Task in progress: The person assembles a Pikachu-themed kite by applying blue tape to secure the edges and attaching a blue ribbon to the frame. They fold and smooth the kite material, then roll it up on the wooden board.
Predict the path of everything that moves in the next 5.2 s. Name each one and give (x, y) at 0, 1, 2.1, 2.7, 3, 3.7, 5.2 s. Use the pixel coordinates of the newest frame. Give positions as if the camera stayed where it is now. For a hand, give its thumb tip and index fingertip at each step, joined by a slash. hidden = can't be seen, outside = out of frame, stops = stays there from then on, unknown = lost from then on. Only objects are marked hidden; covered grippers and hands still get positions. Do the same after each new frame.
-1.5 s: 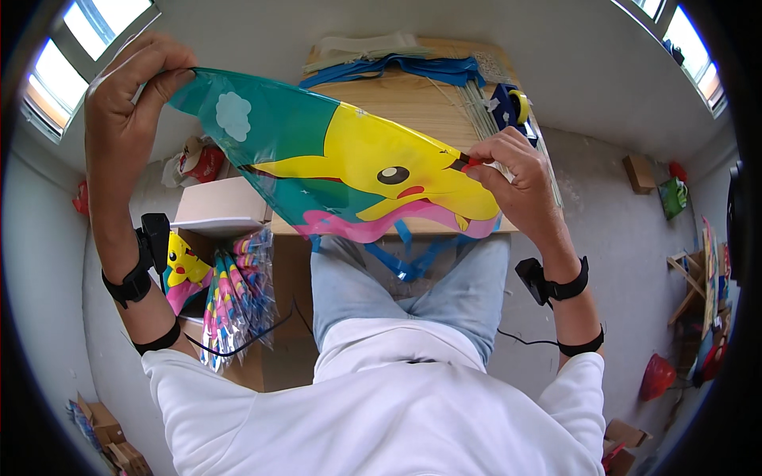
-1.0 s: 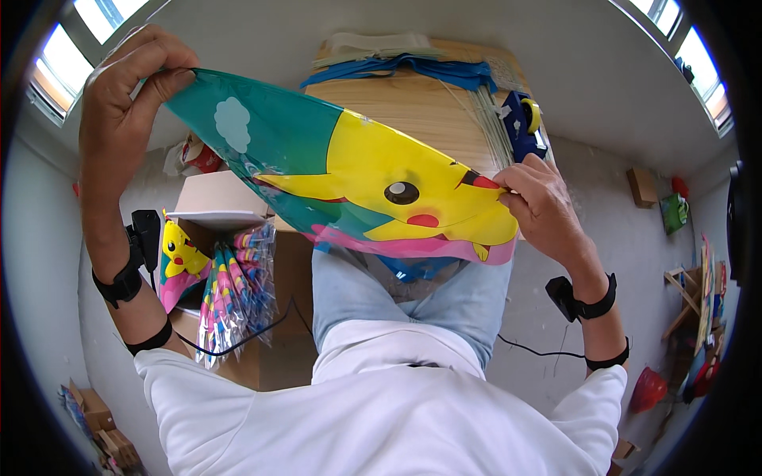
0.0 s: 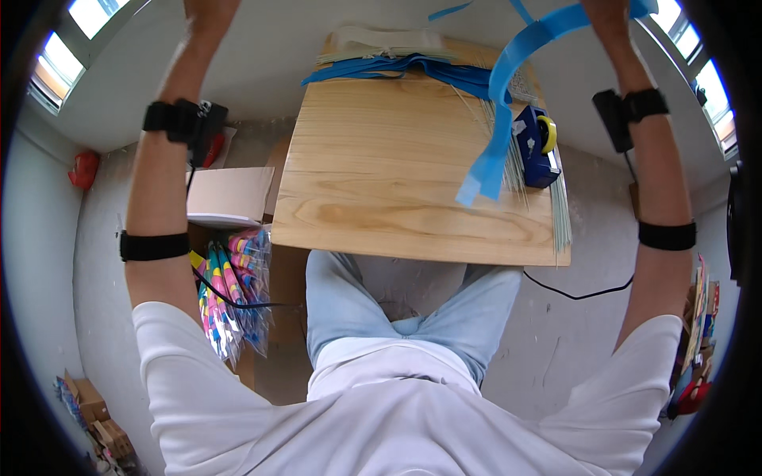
Pikachu kite: (416, 103) (417, 167) (410, 178) stops
blue ribbon kite tails: (523, 185) (521, 188) (521, 188) (521, 188) (521, 188) (521, 188) (531, 209)
left hand: outside (321, 210)/(322, 207) (365, 254)/(358, 223) (322, 235)/(314, 212) (367, 240)/(365, 216) (380, 254)/(386, 227) (402, 237)/(404, 233)

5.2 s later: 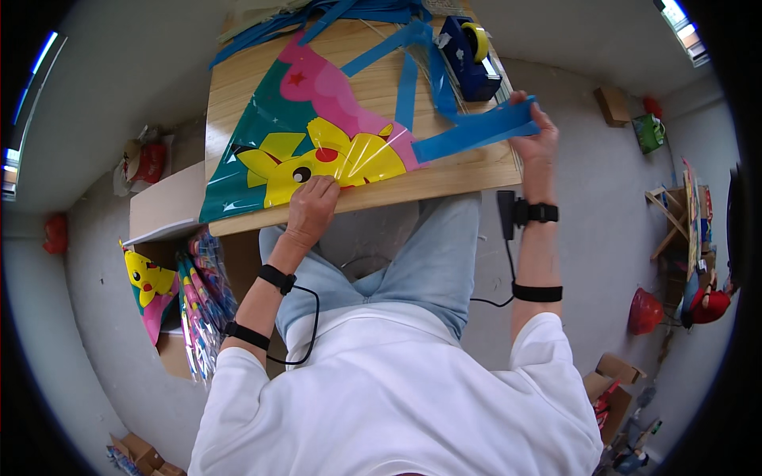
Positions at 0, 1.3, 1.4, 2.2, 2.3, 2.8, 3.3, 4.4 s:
blue ribbon kite tails: (476, 126) (353, 145) (332, 144) (351, 158) (352, 158) (352, 158) (288, 161) (329, 162)
left hand: (333, 192)/(334, 187) (273, 145)/(283, 134) (272, 146)/(281, 136) (264, 136)/(278, 131) (265, 137)/(280, 133) (257, 137)/(265, 131) (148, 200)/(148, 196) (269, 170)/(264, 160)
right hand: (534, 103)/(525, 95) (299, 160)/(300, 142) (319, 160)/(322, 144) (440, 168)/(445, 154) (439, 165)/(444, 154) (441, 162)/(449, 155) (445, 162)/(452, 154) (448, 161)/(454, 154)

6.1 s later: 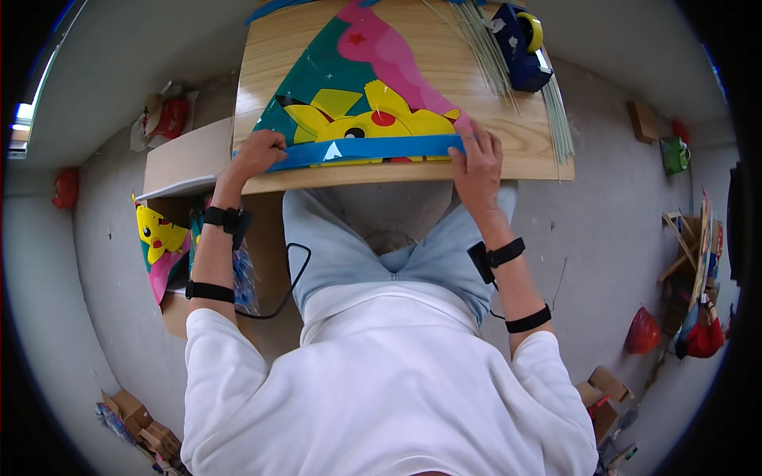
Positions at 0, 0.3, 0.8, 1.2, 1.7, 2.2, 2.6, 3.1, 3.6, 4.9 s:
blue ribbon kite tails: (363, 149) (376, 148) (379, 149) (376, 151) (374, 147) (359, 147) (349, 150) (341, 150) (335, 151) (376, 143)
left hand: (283, 156)/(278, 152) (281, 153)/(276, 149) (284, 154)/(280, 150) (289, 154)/(284, 151) (300, 155)/(296, 152) (300, 154)/(295, 152) (294, 155)/(286, 153) (238, 172)/(236, 169) (213, 161)/(213, 166) (335, 143)/(335, 134)
right hand: (444, 156)/(454, 129) (479, 141)/(479, 130) (478, 140)/(482, 136) (479, 145)/(482, 142) (483, 130)/(486, 127) (376, 182)/(388, 139) (356, 198)/(359, 148) (360, 197)/(360, 147) (362, 197)/(360, 148) (365, 185)/(361, 148)

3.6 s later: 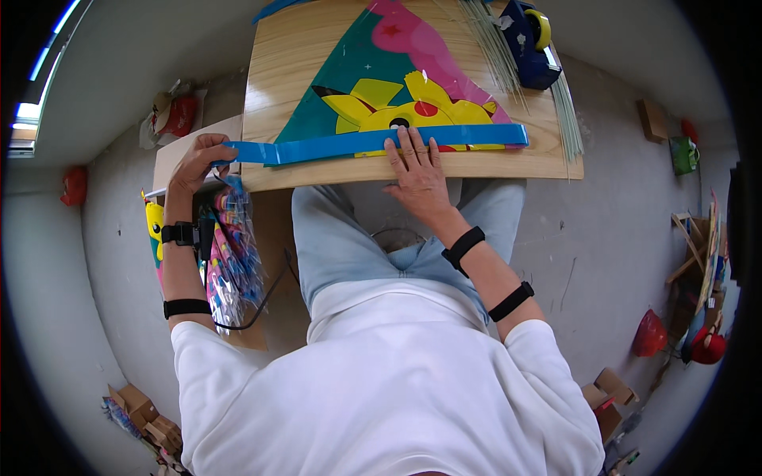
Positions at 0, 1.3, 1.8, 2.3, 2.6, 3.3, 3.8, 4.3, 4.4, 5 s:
blue ribbon kite tails: (363, 143) (404, 136) (424, 136) (419, 136) (417, 137) (459, 107) (474, 127) (479, 130) stops
left hand: (235, 150)/(234, 156) (362, 135)/(361, 127) (358, 133)/(363, 130) (362, 134)/(365, 129) (362, 132)/(365, 128) (366, 144)/(361, 134) (363, 146)/(360, 136) (361, 146)/(357, 136) (360, 146)/(357, 136) (353, 148)/(351, 140)
right hand: (388, 191)/(389, 140) (392, 179)/(388, 141) (389, 173)/(394, 139) (375, 151)/(385, 152) (369, 148)/(379, 151) (558, 95)/(547, 88) (596, 127)/(583, 118) (608, 160)/(593, 160) (607, 165)/(594, 168) (579, 131)/(566, 143)

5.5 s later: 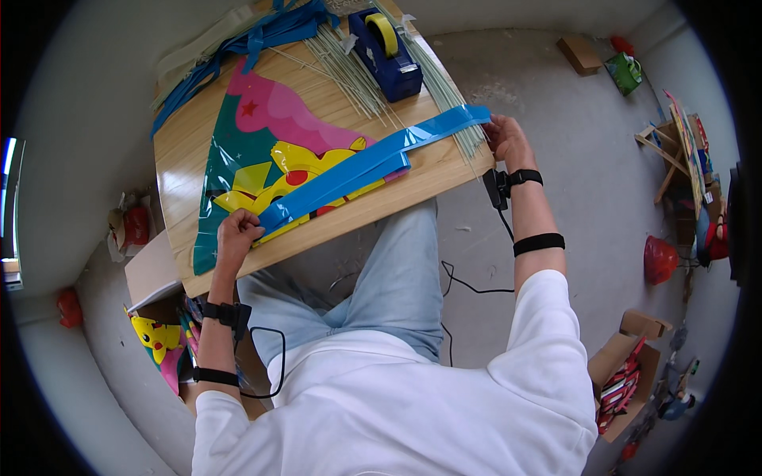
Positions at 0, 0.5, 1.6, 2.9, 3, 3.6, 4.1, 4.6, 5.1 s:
blue ribbon kite tails: (375, 162) (372, 162) (359, 176) (330, 187) stops
left hand: (260, 232)/(254, 226) (259, 234)/(254, 228) (267, 228)/(261, 222) (254, 201)/(268, 219) (255, 201)/(268, 218) (239, 196)/(265, 220) (260, 198)/(264, 224) (265, 217)/(263, 225) (268, 215)/(262, 227)
right hand: (490, 111)/(482, 120) (477, 106)/(477, 111) (477, 89)/(482, 96) (286, 219)/(285, 206) (286, 217)/(284, 206) (279, 218)/(279, 218) stops

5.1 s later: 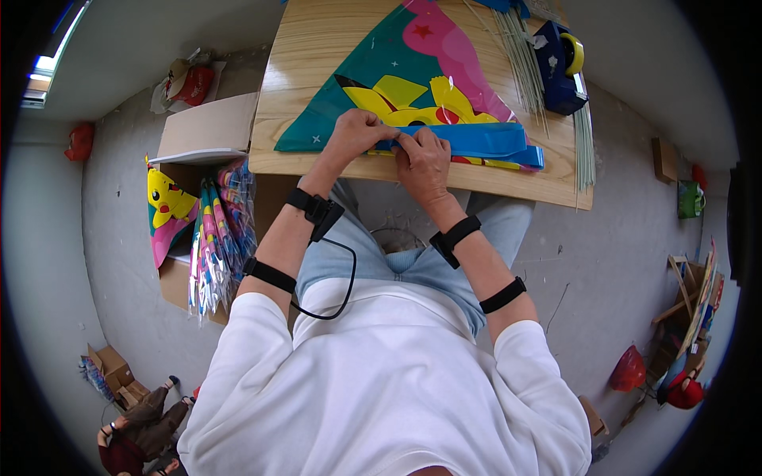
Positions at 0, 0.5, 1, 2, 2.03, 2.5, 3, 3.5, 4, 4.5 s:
right hand: (400, 147)/(399, 138) (399, 149)/(398, 141) (398, 149)/(398, 142) (523, 132)/(521, 116) (522, 133)/(520, 117) (522, 129)/(527, 129) (523, 132)/(523, 130) (521, 132)/(522, 135) (520, 130)/(523, 132) (520, 131)/(521, 129)

